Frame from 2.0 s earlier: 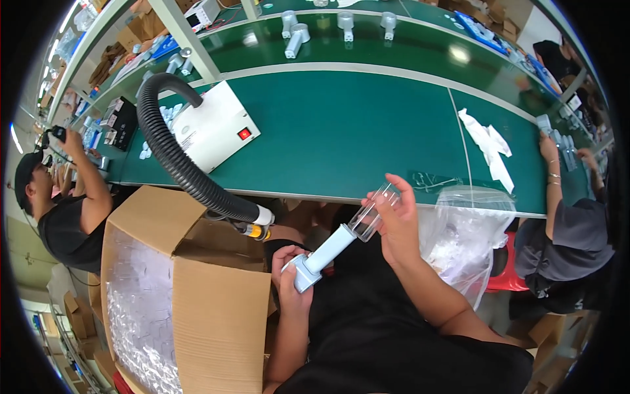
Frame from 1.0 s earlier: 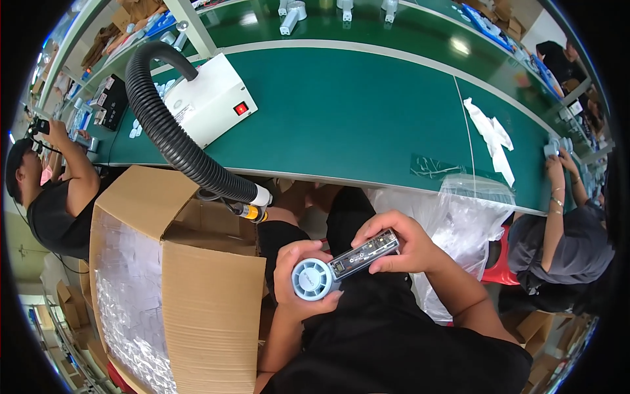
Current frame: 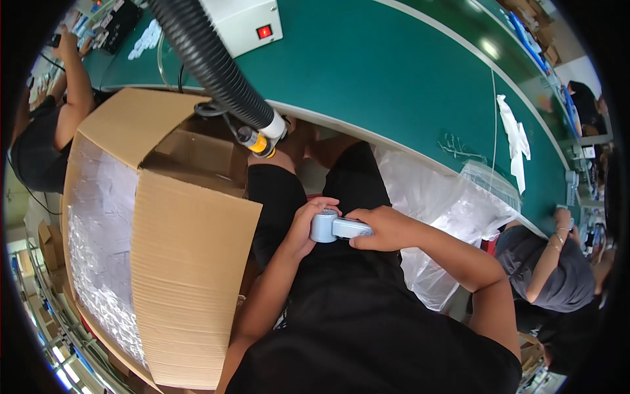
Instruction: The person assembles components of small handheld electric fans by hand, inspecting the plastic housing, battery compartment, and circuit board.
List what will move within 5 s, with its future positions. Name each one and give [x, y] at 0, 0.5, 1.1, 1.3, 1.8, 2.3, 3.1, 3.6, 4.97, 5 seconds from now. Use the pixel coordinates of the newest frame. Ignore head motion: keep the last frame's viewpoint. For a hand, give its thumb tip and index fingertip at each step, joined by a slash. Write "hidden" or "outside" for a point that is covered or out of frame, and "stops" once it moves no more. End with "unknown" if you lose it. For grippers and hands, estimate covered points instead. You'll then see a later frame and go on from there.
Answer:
light blue handheld fan: [339, 228] [325, 232] [333, 239] [331, 238] [325, 242] [319, 241] [317, 223] [317, 225] [289, 200] [287, 196]
clear plastic handle cover: [353, 230] [342, 232] [351, 239] [349, 238] [351, 240] [408, 218] [385, 186] [371, 191] [324, 160] [322, 156]
left hand: [319, 204]/[334, 200] [286, 202]/[307, 202] [298, 209]/[314, 205] [292, 211]/[307, 205] [282, 214]/[301, 208] [273, 218]/[292, 211] [262, 212]/[283, 206] [267, 218]/[282, 209] [239, 201]/[261, 195] [236, 198]/[258, 192]
right hand: [356, 239]/[350, 219] [368, 196]/[342, 229] [358, 222]/[343, 232] [360, 223]/[345, 229] [374, 223]/[355, 231] [429, 208]/[404, 209] [380, 206]/[374, 164] [348, 214]/[363, 180] [313, 187]/[330, 158] [311, 183]/[329, 154]

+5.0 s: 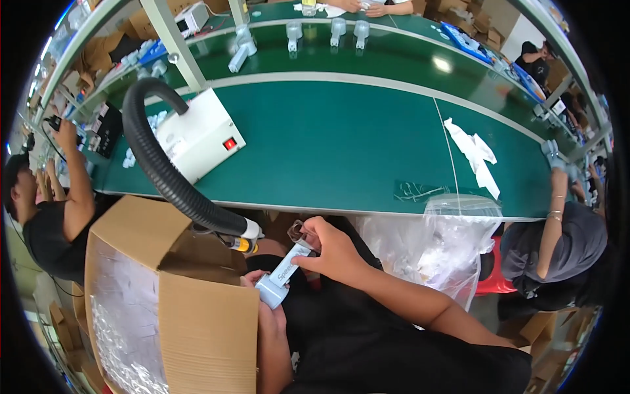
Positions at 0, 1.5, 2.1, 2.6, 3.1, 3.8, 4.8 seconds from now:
light blue handheld fan: [282, 273] [314, 285] [334, 302] [319, 314] [313, 314] [354, 295] [397, 56]
clear plastic handle cover: [302, 234] [336, 275] [351, 298] [332, 311] [323, 310] [372, 287] [398, 67]
left hand: [241, 281]/[259, 273] [273, 273]/[288, 266] [309, 282]/[320, 275] [303, 294]/[313, 288] [292, 296]/[305, 290] [326, 315]/[314, 265] [143, 311]/[159, 281]
right hand: [299, 258]/[308, 232] [347, 273]/[344, 270] [346, 308]/[345, 298] [323, 321]/[343, 308] [316, 320]/[338, 311] [386, 299]/[349, 271] [407, 76]/[390, 61]

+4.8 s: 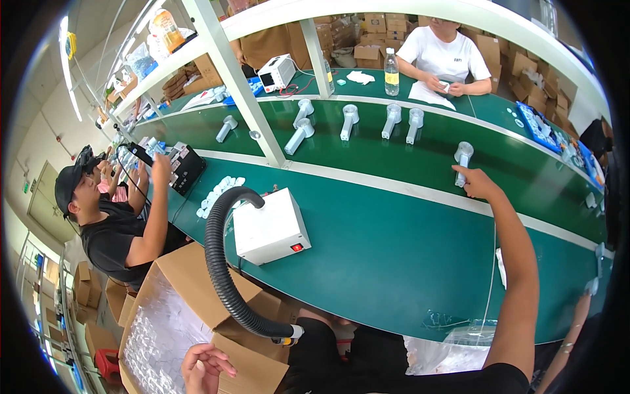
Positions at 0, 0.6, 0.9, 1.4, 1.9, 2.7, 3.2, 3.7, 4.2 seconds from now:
light blue handheld fan: [462, 164] [443, 160] stops
clear plastic handle cover: [461, 176] [440, 171] stops
light blue handheld fan: [302, 111] [297, 105] [307, 107] [373, 112] [345, 120] [396, 194] [461, 260] [446, 272] hidden
light blue handheld fan: [348, 121] [348, 121] [348, 121] [348, 121] [357, 113] [409, 177] [477, 239] [470, 249] [479, 259]
light blue handheld fan: [391, 120] [391, 120] [391, 120] [391, 120] [391, 120] [437, 170] [505, 249] [497, 256] [499, 268]
light blue handheld fan: [414, 125] [414, 125] [414, 125] [414, 125] [414, 125] [414, 125] [414, 125] [414, 125] [398, 123]
left hand: [196, 363]/[212, 345] [171, 340]/[187, 338] [176, 347]/[193, 339] [164, 345]/[175, 332] [161, 344]/[178, 331] [173, 357]/[182, 347] [149, 378]/[150, 372] [183, 351]/[175, 346] [114, 334]/[121, 336]
right hand: [468, 187]/[455, 168] [284, 111]/[292, 111] [286, 105]/[295, 111] [357, 118]/[361, 121] [351, 135]/[358, 129] [418, 210]/[422, 197] [477, 273]/[483, 263] [465, 282]/[474, 265] [391, 141]/[395, 130]

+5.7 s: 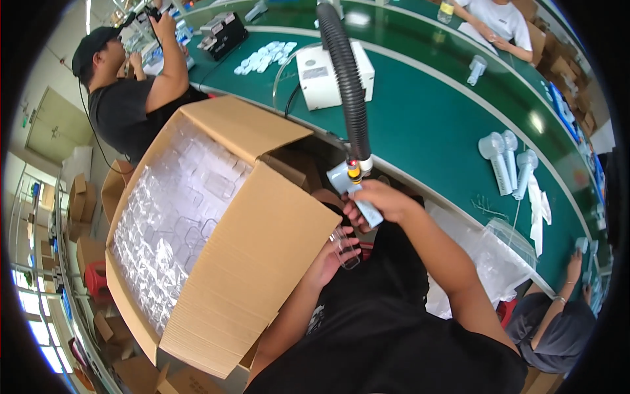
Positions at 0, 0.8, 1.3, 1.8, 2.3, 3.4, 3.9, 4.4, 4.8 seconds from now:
light blue handheld fan: [354, 192] [418, 217] [384, 232] [394, 256] [404, 254] [376, 267] [368, 265] stops
clear plastic handle cover: [345, 247] [373, 235] [387, 249] [409, 261] [421, 257] [390, 268] [378, 266] [374, 263] [372, 265]
left hand: [337, 240]/[342, 222] [356, 216]/[379, 219] [357, 227]/[367, 208] [380, 273]/[387, 232] [385, 278]/[387, 234] [367, 245]/[378, 252] [357, 243]/[368, 247] [357, 241]/[365, 248] [354, 243]/[361, 247]
right hand: [351, 196]/[346, 199] [400, 230]/[401, 202] [383, 259]/[382, 240] [406, 273]/[411, 251] [421, 275]/[429, 246] [385, 272]/[396, 269] [371, 265]/[382, 260] [366, 265]/[380, 262] [366, 268]/[378, 263]

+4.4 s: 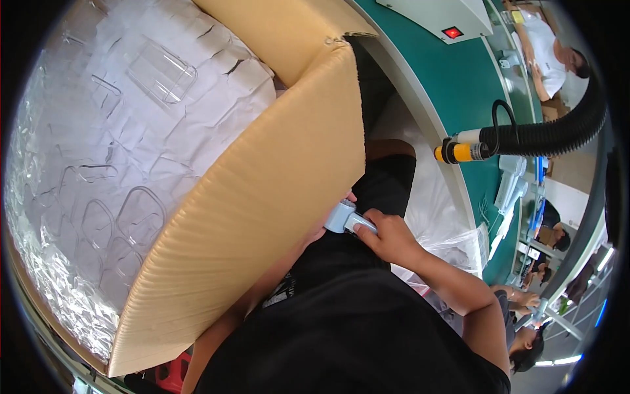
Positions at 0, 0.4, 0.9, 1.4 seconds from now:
light blue handheld fan: [348, 219] [346, 221] [362, 231] [400, 258]
clear plastic handle cover: [362, 226] [359, 226] [378, 237] [405, 254]
left hand: [342, 188]/[349, 198] [338, 190]/[345, 196] [340, 194]/[350, 195] [406, 265]/[402, 225]
right hand: [356, 228]/[367, 223] [354, 231]/[363, 224] [397, 251]/[379, 226] [425, 254]/[425, 239]

